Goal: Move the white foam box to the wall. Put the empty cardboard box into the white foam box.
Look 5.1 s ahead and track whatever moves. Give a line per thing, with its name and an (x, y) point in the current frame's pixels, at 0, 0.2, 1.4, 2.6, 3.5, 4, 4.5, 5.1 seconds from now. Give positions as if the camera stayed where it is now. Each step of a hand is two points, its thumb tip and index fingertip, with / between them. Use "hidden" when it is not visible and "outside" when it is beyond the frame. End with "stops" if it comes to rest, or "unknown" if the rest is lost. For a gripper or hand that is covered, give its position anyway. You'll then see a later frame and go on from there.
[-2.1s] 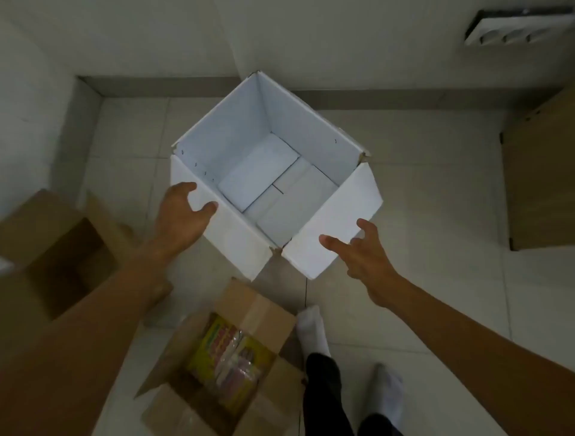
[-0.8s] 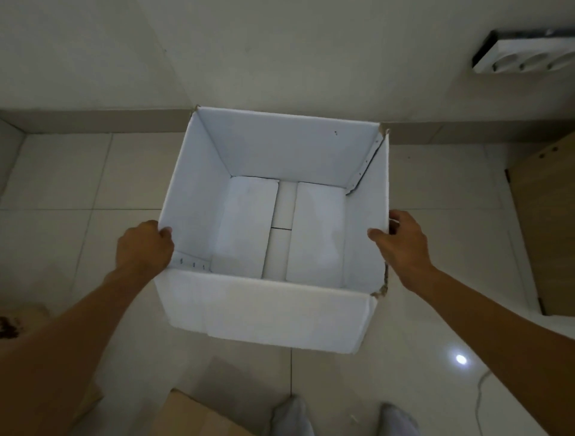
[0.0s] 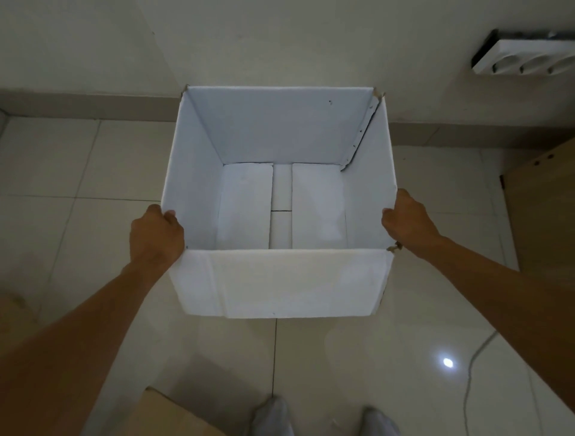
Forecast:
white box: (282, 198) (282, 198) (311, 196) stops
empty brown cardboard box: (13, 319) (13, 319) (13, 319) outside outside outside outside outside
taped cardboard box with yellow printed contents: (171, 416) (171, 416) (171, 416) (171, 416) (171, 416) (171, 416) (171, 416) (204, 416)
left hand: (166, 209)/(161, 219) (167, 207)/(159, 218) outside outside outside outside outside outside
right hand: (388, 209)/(391, 201) (382, 210)/(392, 203) outside outside outside outside outside outside

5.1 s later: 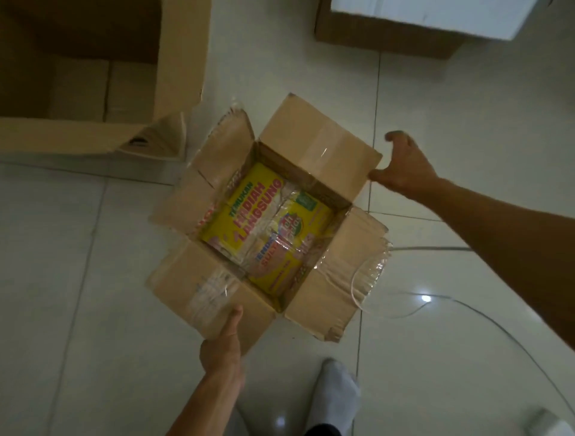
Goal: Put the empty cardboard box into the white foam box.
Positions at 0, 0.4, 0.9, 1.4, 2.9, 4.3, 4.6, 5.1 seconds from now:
empty brown cardboard box: (94, 76) (94, 76) (94, 76) (94, 76) (70, 52) outside outside outside
taped cardboard box with yellow printed contents: (271, 225) (274, 218) (303, 228) (305, 237) stops
left hand: (241, 303)/(234, 334) (217, 302)/(210, 315) (209, 253)/(216, 251) (203, 252)/(213, 239) outside outside unknown
right hand: (369, 176)/(388, 137) (382, 164)/(384, 163) (403, 267)/(404, 270) (409, 292)/(405, 294) (142, 28)/(197, 5) outside outside unknown

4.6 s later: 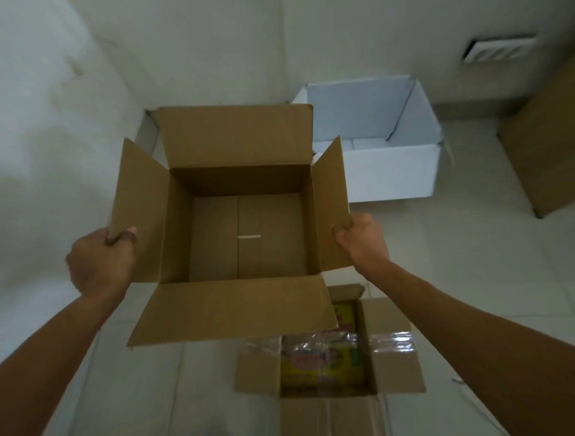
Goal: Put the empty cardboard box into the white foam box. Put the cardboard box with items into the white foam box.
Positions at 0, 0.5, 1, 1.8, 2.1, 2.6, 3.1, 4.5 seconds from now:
empty brown cardboard box: (241, 225) (380, 154) (395, 60) (386, 75) (379, 99) (377, 108) (383, 102) (383, 102)
left hand: (133, 225)/(126, 238) (261, 146)/(256, 169) (311, 54)/(300, 63) (316, 83)/(315, 91) (313, 113)/(309, 120) (320, 125)/(305, 124) (323, 145)/(309, 138) (261, 374)/(234, 367)
right hand: (335, 227)/(333, 232) (498, 158)/(494, 164) (484, 52)/(483, 54) (440, 81)/(440, 84) (427, 110)/(431, 112) (419, 115)/(419, 116) (423, 128)/(427, 115) (401, 356)/(411, 348)

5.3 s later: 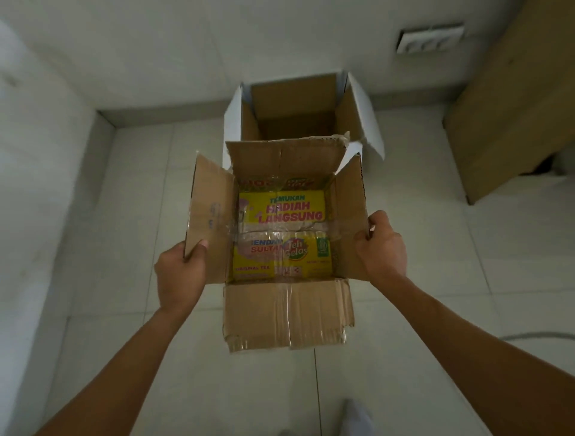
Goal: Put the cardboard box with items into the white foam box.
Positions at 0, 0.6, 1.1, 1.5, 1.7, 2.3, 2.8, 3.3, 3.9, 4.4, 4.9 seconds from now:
white box: (301, 117) (301, 117) (301, 117) (301, 117) (301, 117) (301, 117) (301, 117) (301, 117) (301, 117) (301, 95) (351, 102)
empty brown cardboard box: (296, 110) (296, 110) (296, 110) (296, 110) (296, 110) (296, 110) (296, 110) (296, 110) (296, 110) (300, 94) (346, 103)
taped cardboard box with yellow printed contents: (283, 236) (287, 84) (294, 98) (295, 121) (294, 124) (296, 133) (298, 144) (297, 141) (300, 145) (300, 140) (333, 148)
left hand: (203, 239)/(206, 253) (220, 75)/(222, 94) (243, 88)/(244, 98) (250, 115)/(251, 122) (250, 122)/(252, 127) (277, 136)/(271, 130) (288, 150)/(262, 161) (304, 154)/(290, 168) (258, 153)/(251, 131) (250, 144)/(244, 147) (283, 152)/(275, 156)
right hand: (365, 227)/(368, 227) (358, 58)/(363, 55) (345, 73)/(349, 72) (337, 100)/(341, 99) (336, 105)/(339, 105) (324, 126)/(323, 116) (337, 138)/(339, 134) (298, 104)/(298, 104) (335, 139)/(331, 141) (353, 129)/(363, 129) (387, 135)/(389, 140)

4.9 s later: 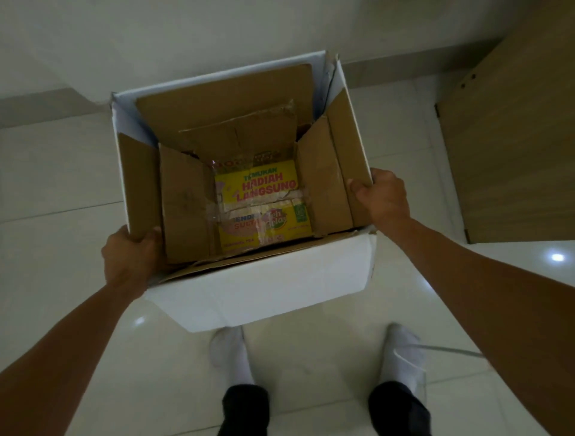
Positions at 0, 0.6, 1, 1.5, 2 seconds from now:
white box: (247, 193) (342, 188) (390, 176) (417, 167) (413, 170)
empty brown cardboard box: (243, 171) (356, 167) (415, 151) (441, 143) (438, 146)
taped cardboard box with yellow printed contents: (256, 193) (369, 189) (425, 174) (445, 166) (441, 170)
left hand: (153, 229)/(142, 228) (269, 220)/(260, 210) (329, 203)/(315, 195) (348, 193)/(338, 188) (350, 200)/(340, 198)
right hand: (350, 178)/(354, 181) (460, 189)/(473, 176) (526, 186)/(556, 145) (544, 178)/(554, 141) (525, 181)/(536, 150)

